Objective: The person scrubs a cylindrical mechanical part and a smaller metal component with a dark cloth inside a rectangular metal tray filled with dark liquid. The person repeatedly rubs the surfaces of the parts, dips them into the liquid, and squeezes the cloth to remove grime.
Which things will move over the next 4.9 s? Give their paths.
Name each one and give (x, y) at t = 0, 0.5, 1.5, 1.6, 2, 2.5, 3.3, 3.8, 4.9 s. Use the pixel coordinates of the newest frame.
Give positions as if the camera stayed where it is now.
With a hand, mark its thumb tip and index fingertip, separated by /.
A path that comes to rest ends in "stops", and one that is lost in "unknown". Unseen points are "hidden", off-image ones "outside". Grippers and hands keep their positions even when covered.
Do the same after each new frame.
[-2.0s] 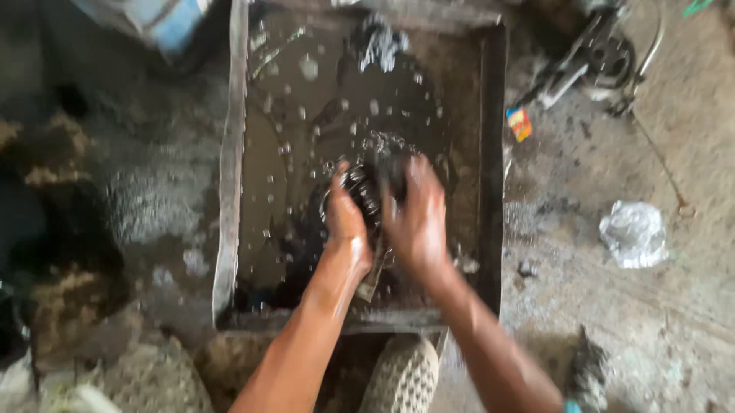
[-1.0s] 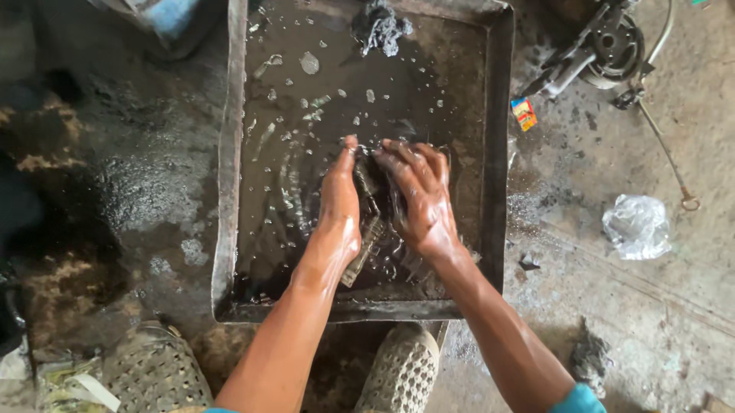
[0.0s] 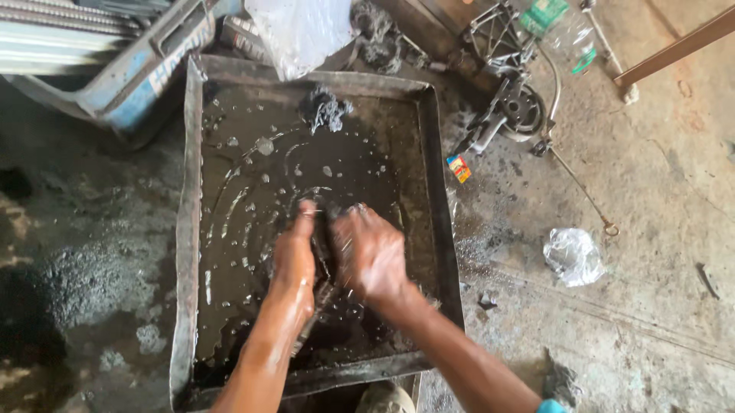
metal housing with pipe: (322, 262) (327, 241) (307, 227) (303, 220) (294, 227) (304, 227) (309, 229) (295, 230) (319, 256)
dark scrubbing cloth: (338, 235) (372, 221) (344, 249) (340, 236) (371, 255) (331, 239) (360, 231) (368, 241) (316, 219)
left hand: (305, 203)/(329, 230) (341, 242)/(340, 225) (264, 216)/(309, 207) (264, 212)/(311, 206) (240, 209)/(292, 195) (269, 200)/(318, 198) (283, 209)/(295, 201) (257, 210)/(304, 212) (294, 220)/(337, 226)
right hand: (339, 234)/(345, 214) (374, 222)/(369, 216) (339, 267)/(352, 222) (339, 260)/(347, 228) (366, 263)/(367, 236) (323, 246)/(325, 224) (360, 246)/(354, 221) (368, 252)/(362, 224) (318, 240)/(314, 209)

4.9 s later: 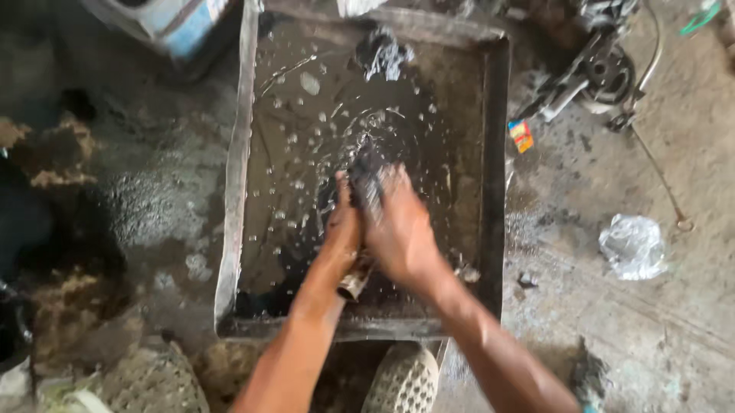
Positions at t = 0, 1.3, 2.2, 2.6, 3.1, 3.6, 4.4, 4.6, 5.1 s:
metal housing with pipe: (362, 212) (368, 215) (350, 200) (358, 191) (391, 181) (356, 196) (391, 187) (393, 185) (402, 191)
dark scrubbing cloth: (370, 172) (389, 176) (404, 166) (437, 186) (441, 184) (406, 171) (469, 175) (459, 176) (454, 164)
left hand: (342, 171)/(384, 185) (335, 154)/(359, 171) (310, 156)/(334, 183) (329, 142)/(346, 172) (415, 188)/(388, 176) (321, 147)/(338, 151) (409, 198)/(399, 173) (412, 196)/(404, 168) (417, 198)/(418, 172)
right hand: (368, 194)/(368, 161) (383, 188)/(376, 159) (410, 167)/(418, 139) (442, 191)/(440, 153) (423, 180)/(414, 179) (396, 200)/(405, 163) (538, 179)/(469, 133) (467, 228)/(448, 148) (456, 188)/(445, 141)

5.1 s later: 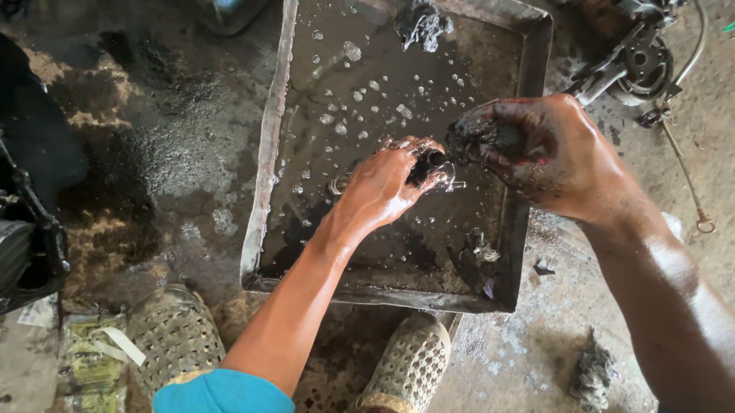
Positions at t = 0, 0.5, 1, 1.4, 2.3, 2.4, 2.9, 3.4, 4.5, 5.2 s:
metal housing with pipe: (425, 168) (395, 161) (388, 154) (390, 157) (412, 157) (412, 156) (415, 156) (369, 152) (429, 153) (390, 156)
dark scrubbing cloth: (485, 138) (422, 138) (412, 149) (418, 145) (453, 125) (455, 129) (461, 119) (425, 145) (463, 95) (437, 144)
left hand: (440, 175)/(443, 150) (403, 172)/(402, 149) (395, 158)/(391, 135) (396, 160)/(392, 137) (415, 168)/(408, 142) (418, 170)/(403, 162) (409, 170)/(416, 148) (360, 132)/(359, 119) (441, 148)/(444, 127) (362, 128)/(376, 119)
right hand: (484, 161)/(477, 114) (430, 161)/(419, 114) (395, 177)/(390, 149) (401, 190)/(395, 163) (495, 177)/(438, 118) (456, 166)/(438, 125) (477, 156)/(449, 113) (410, 180)/(416, 145) (505, 158)/(461, 66) (435, 148)/(443, 108)

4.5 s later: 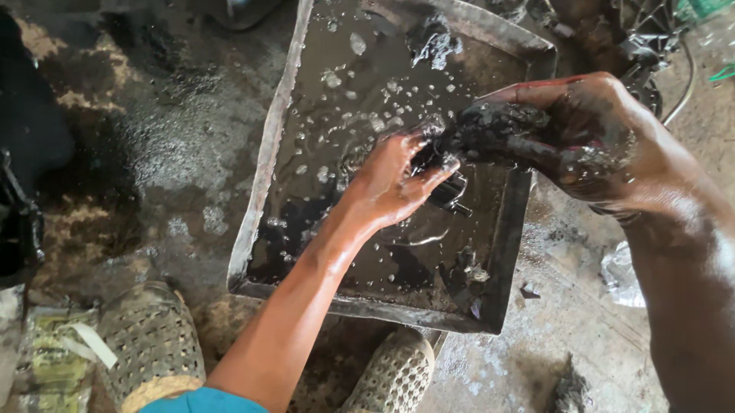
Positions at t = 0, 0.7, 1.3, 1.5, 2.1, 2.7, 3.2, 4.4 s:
metal housing with pipe: (439, 174) (398, 174) (368, 183) (373, 190) (369, 184) (387, 177) (389, 169) (390, 175)
dark scrubbing cloth: (494, 128) (441, 163) (418, 189) (398, 196) (395, 191) (420, 188) (404, 170) (429, 164)
left hand: (451, 171)/(455, 150) (373, 144)/(386, 137) (361, 134)/(378, 116) (364, 149)/(357, 170) (352, 170)/(367, 167) (362, 173)/(373, 164) (378, 175)/(378, 152) (373, 148)/(399, 157)
right hand: (536, 196)/(490, 98) (439, 167)/(450, 129) (435, 200)/(428, 159) (394, 214)/(388, 168) (401, 209)/(393, 174) (424, 192)/(425, 159) (404, 182)/(408, 161) (424, 176)/(433, 147)

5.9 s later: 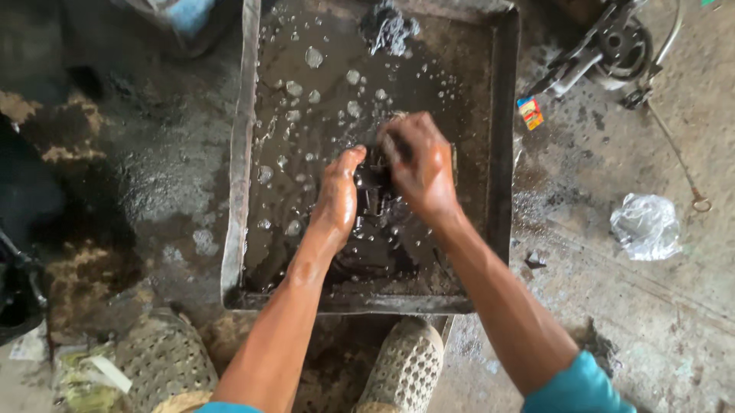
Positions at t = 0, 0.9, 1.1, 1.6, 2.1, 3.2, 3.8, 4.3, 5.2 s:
metal housing with pipe: (373, 184) (347, 156) (339, 146) (369, 149) (365, 153) (382, 160) (354, 166) (370, 165) (365, 167)
dark scrubbing cloth: (396, 147) (440, 159) (399, 147) (400, 166) (397, 161) (384, 171) (410, 164) (405, 160) (405, 169)
left hand: (354, 151)/(366, 145) (338, 151)/(351, 138) (357, 163)/(338, 133) (375, 186)/(360, 151) (380, 185)/(363, 157) (365, 195)/(357, 154) (370, 179)/(334, 157) (396, 169)/(376, 148) (361, 165)/(357, 156)
right hand: (385, 144)/(386, 130) (459, 137)/(451, 137) (394, 182)/(400, 167) (418, 186)/(404, 149) (400, 166)/(398, 143) (383, 167)/(386, 157) (413, 177)/(407, 145) (410, 173)/(424, 139) (414, 174)/(419, 141)

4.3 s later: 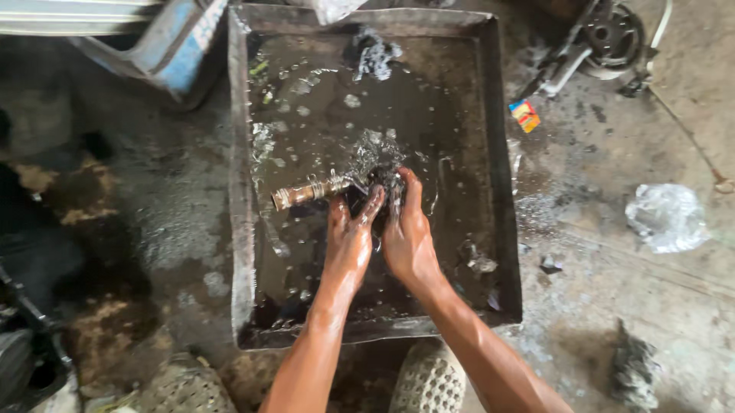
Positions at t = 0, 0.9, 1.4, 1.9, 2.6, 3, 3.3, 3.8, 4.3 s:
metal housing with pipe: (356, 193) (354, 193) (344, 183) (340, 194) (355, 171) (355, 177) (350, 182) (338, 199) (331, 192)
dark scrubbing cloth: (388, 186) (386, 196) (388, 168) (389, 160) (402, 170) (394, 185) (414, 174) (371, 193) (376, 204)
left hand: (381, 195)/(362, 175) (348, 193)/(346, 183) (369, 183)/(354, 170) (315, 169)/(327, 181) (383, 166)/(358, 153) (375, 174)/(353, 159) (321, 170)/(354, 167) (338, 174)/(365, 183) (315, 167)/(346, 179)
right hand: (394, 197)/(404, 163) (397, 200)/(396, 168) (389, 163)/(387, 160) (379, 187)/(382, 158) (403, 169)/(400, 158) (403, 181)/(398, 173) (401, 209)/(400, 186) (363, 221)/(353, 191) (383, 212)/(375, 188)

